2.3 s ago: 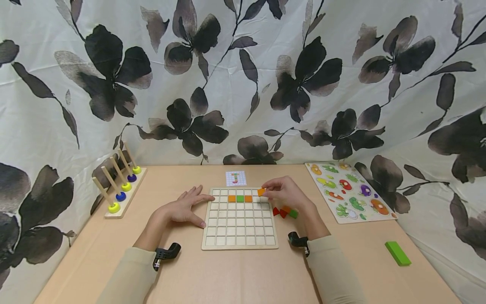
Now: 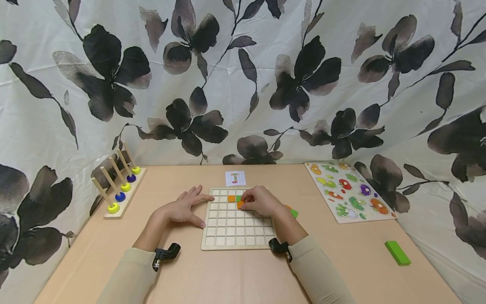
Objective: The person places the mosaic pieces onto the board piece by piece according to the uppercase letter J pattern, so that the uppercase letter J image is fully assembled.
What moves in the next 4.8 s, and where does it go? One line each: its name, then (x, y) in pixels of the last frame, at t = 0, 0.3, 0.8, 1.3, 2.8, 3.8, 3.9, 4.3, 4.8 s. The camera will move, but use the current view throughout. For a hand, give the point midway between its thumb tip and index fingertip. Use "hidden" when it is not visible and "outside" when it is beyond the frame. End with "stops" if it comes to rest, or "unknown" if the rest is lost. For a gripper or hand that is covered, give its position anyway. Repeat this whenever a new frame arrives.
right hand: (239, 206) (239, 207) (238, 208) (239, 208) (254, 190) (277, 194) (279, 196) (288, 207) (290, 211)

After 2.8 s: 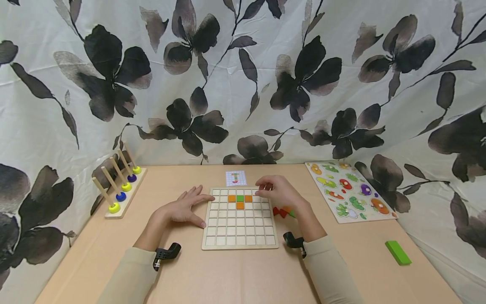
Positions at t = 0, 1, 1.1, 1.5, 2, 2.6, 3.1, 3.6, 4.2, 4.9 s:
green square mosaic tile: (292, 214) (292, 214) (292, 214) (292, 214) (292, 212) (293, 210) (293, 209) (293, 209) (292, 205) (282, 198)
right hand: (254, 190) (278, 194) (280, 196) (288, 207) (290, 211) (292, 211) (292, 212) (292, 210) (292, 203) (281, 198)

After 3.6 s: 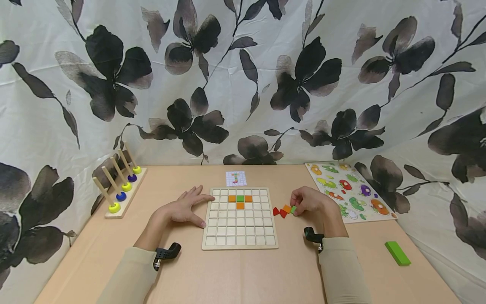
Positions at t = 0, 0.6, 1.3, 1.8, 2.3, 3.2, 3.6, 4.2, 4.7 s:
green square mosaic tile: (293, 209) (292, 205) (282, 199) (271, 196) (261, 197) (246, 204) (242, 208) (241, 211) (239, 213)
right hand: (292, 211) (292, 203) (281, 198) (271, 197) (260, 198) (245, 206) (242, 211) (240, 214) (239, 215)

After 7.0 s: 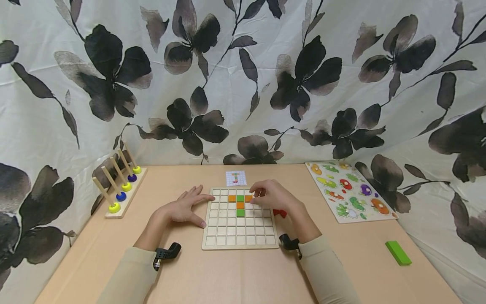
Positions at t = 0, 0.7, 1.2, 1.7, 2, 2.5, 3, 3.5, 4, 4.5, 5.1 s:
orange square mosaic tile: (287, 207) (287, 207) (287, 207) (287, 207) (287, 207) (286, 207) (286, 207) (285, 204) (282, 200) (275, 197) (266, 196)
right hand: (249, 199) (262, 190) (270, 191) (278, 195) (282, 201) (285, 209) (285, 209) (285, 204) (282, 199) (275, 198) (267, 198)

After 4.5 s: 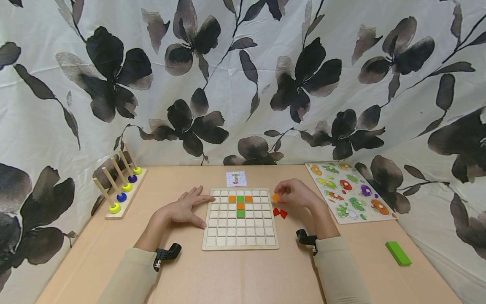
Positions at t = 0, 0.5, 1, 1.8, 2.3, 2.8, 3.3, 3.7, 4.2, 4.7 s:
orange square mosaic tile: (276, 198) (267, 197) (259, 199) (248, 209) (243, 216) (241, 220) stops
right hand: (276, 198) (267, 198) (259, 200) (248, 212) (243, 218) (241, 222) (241, 225) (240, 225) (240, 224) (245, 211)

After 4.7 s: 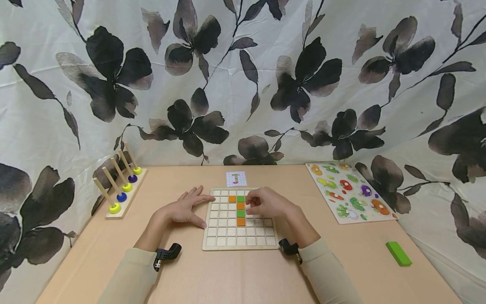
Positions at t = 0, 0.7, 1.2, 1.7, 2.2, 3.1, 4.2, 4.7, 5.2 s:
red triangular mosaic tile: (283, 214) (283, 214) (283, 214) (283, 214) (283, 214) (283, 212) (275, 201) (266, 203) (257, 206)
right hand: (245, 211) (256, 201) (267, 199) (276, 201) (281, 211) (281, 214) (274, 202) (265, 204) (254, 207)

